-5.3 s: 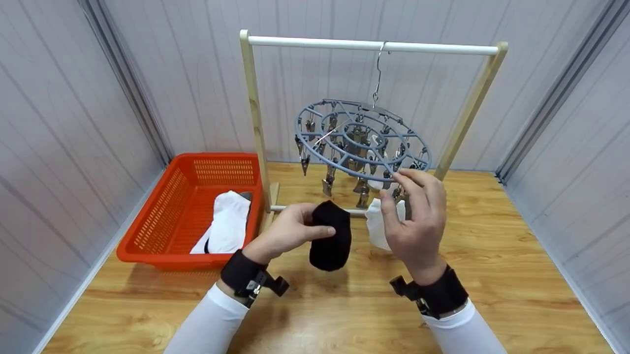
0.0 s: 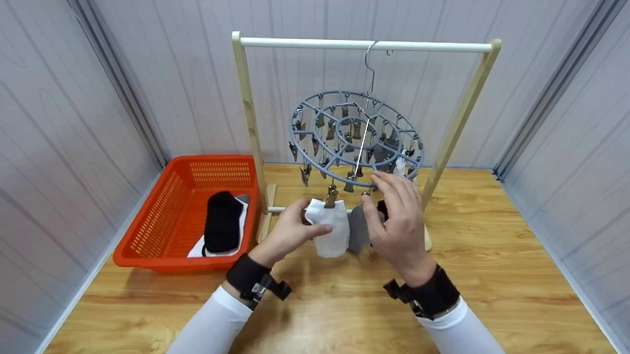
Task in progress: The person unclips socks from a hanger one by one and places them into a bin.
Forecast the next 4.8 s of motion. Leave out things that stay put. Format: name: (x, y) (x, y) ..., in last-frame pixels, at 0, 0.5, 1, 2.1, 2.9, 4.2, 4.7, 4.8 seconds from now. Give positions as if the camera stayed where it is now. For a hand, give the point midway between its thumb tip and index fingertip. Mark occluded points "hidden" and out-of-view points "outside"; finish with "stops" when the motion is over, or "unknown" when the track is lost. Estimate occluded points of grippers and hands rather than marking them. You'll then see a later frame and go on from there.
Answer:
white sock: (330, 228) (332, 233) (332, 235) (335, 240) (335, 241) (332, 243) stops
left hand: (324, 213) (329, 220) (331, 220) (334, 226) (335, 229) (333, 231) stops
right hand: (364, 185) (366, 191) (353, 196) (344, 196) (346, 197) (348, 196) (352, 194) (356, 192)

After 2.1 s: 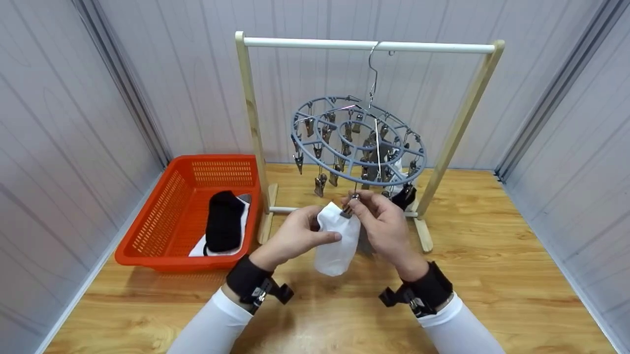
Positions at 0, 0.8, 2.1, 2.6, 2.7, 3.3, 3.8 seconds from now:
white sock: (337, 240) (337, 241) (334, 243) (331, 242) (330, 241) (325, 243) (310, 230)
left hand: (336, 226) (337, 229) (335, 231) (333, 228) (332, 228) (328, 231) (309, 218)
right hand: (346, 196) (348, 197) (350, 197) (354, 195) (358, 193) (387, 184) (392, 172)

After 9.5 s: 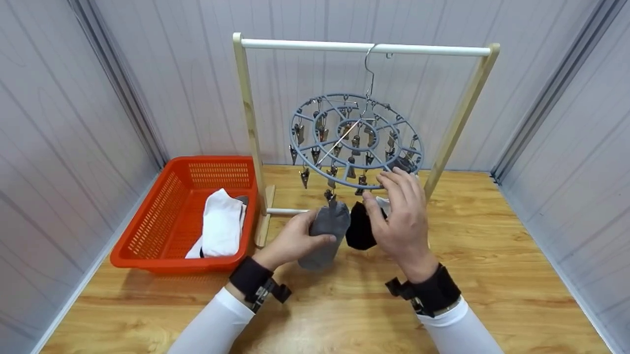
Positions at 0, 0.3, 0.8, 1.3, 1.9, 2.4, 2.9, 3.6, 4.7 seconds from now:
gray sock: (326, 237) (329, 238) (331, 242) (333, 244) (334, 243) (334, 243) (333, 242) (323, 245) (303, 238)
left hand: (331, 228) (332, 234) (335, 237) (337, 238) (334, 237) (333, 236) (331, 236) (327, 238) (309, 229)
right hand: (369, 183) (370, 186) (349, 202) (346, 195) (346, 197) (348, 197) (349, 198) (352, 198) (347, 201)

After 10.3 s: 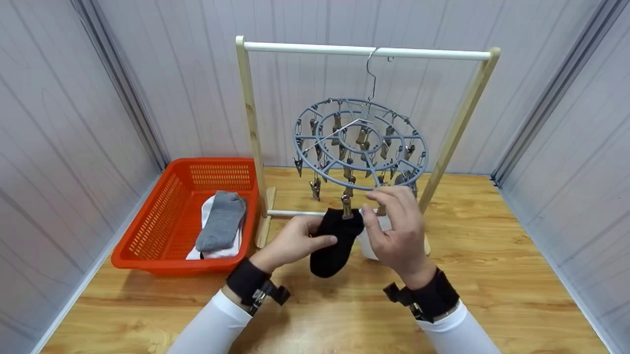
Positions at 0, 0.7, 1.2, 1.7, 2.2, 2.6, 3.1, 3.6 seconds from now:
black sock: (335, 242) (331, 244) (332, 245) (332, 244) (330, 244) (328, 245) (320, 246) (311, 242)
left hand: (335, 235) (334, 234) (336, 234) (334, 233) (334, 233) (333, 233) (330, 233) (318, 230)
right hand: (364, 198) (349, 200) (347, 198) (349, 200) (350, 199) (353, 199) (356, 197) (357, 194)

